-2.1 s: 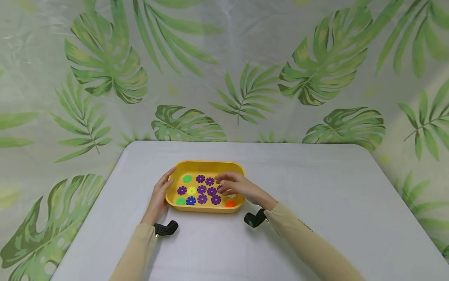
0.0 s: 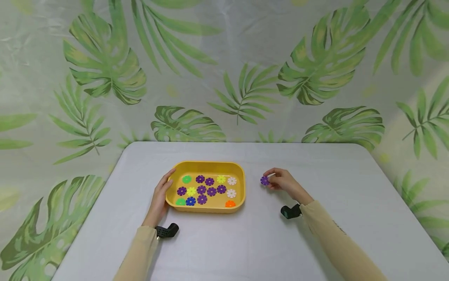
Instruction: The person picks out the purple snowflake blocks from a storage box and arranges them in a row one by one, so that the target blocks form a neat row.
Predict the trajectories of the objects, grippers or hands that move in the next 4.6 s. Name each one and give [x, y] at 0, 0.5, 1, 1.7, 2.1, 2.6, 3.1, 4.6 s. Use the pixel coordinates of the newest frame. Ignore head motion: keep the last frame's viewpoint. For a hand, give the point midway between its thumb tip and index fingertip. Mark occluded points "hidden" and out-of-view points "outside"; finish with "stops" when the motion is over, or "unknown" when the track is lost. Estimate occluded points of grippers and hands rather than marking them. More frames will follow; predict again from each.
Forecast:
purple snowflake block: [222, 189] [222, 189] [222, 189] [221, 190] [219, 191] [216, 189] [226, 180] [271, 185]
right hand: [269, 177] [264, 177] [230, 173] [221, 188] [222, 191] [216, 191] [229, 176] [231, 174]

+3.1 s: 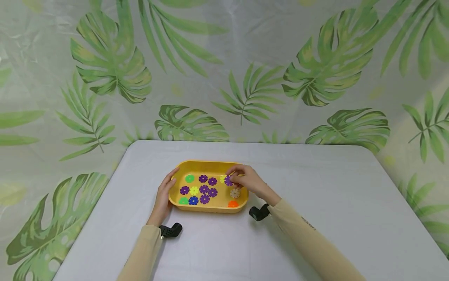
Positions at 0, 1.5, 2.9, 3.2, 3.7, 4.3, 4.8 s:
purple snowflake block: [229, 180] [274, 186] stops
purple snowflake block: [213, 192] [213, 192] [218, 187] [241, 175] [283, 179] [286, 187] [287, 187]
right hand: [232, 176] [234, 174] [220, 183] [243, 171] [286, 176] [288, 180] [247, 168]

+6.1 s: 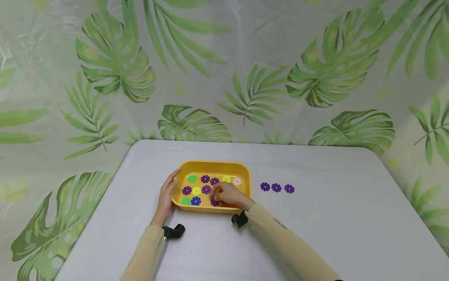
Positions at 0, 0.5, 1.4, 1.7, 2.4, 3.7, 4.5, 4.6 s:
purple snowflake block: [215, 201] [227, 187] [304, 189] stops
purple snowflake block: [215, 181] [215, 181] [215, 181] [215, 181] [215, 181] [218, 180] [296, 179] [307, 183]
right hand: [216, 197] [229, 183] [307, 185] [301, 179] [227, 170] [220, 177] [297, 175] [307, 178]

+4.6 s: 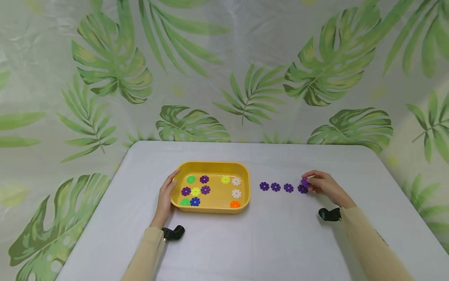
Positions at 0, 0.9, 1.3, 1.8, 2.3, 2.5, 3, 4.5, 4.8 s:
purple snowflake block: [306, 182] [313, 188] [316, 191] stops
purple snowflake block: [205, 190] [205, 190] [205, 190] [205, 190] [208, 191] [210, 189] [231, 176] hidden hidden
right hand: [306, 177] [282, 167] [233, 166] [206, 183] [209, 188] [211, 185] [232, 172] [320, 179] [292, 172]

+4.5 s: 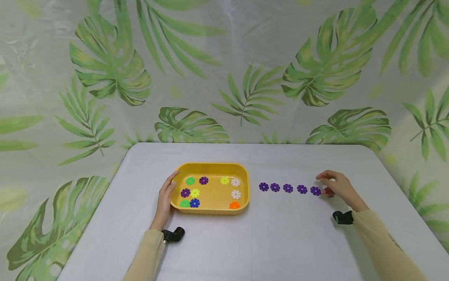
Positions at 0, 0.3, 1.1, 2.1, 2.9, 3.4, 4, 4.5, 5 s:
purple snowflake block: [203, 180] [203, 180] [203, 180] [206, 186] [245, 169] [306, 174] [344, 193] stops
right hand: [320, 179] [292, 172] [214, 172] [207, 184] [246, 165] [307, 169] [346, 189] [317, 174] [237, 167]

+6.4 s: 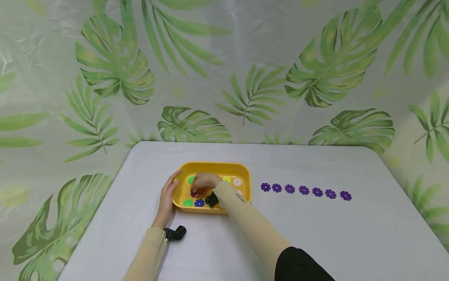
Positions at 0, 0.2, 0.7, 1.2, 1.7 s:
purple snowflake block: [194, 193] [198, 189] [223, 172] [290, 175] [351, 189]
right hand: [195, 191] [200, 186] [225, 169] [292, 171] [352, 186]

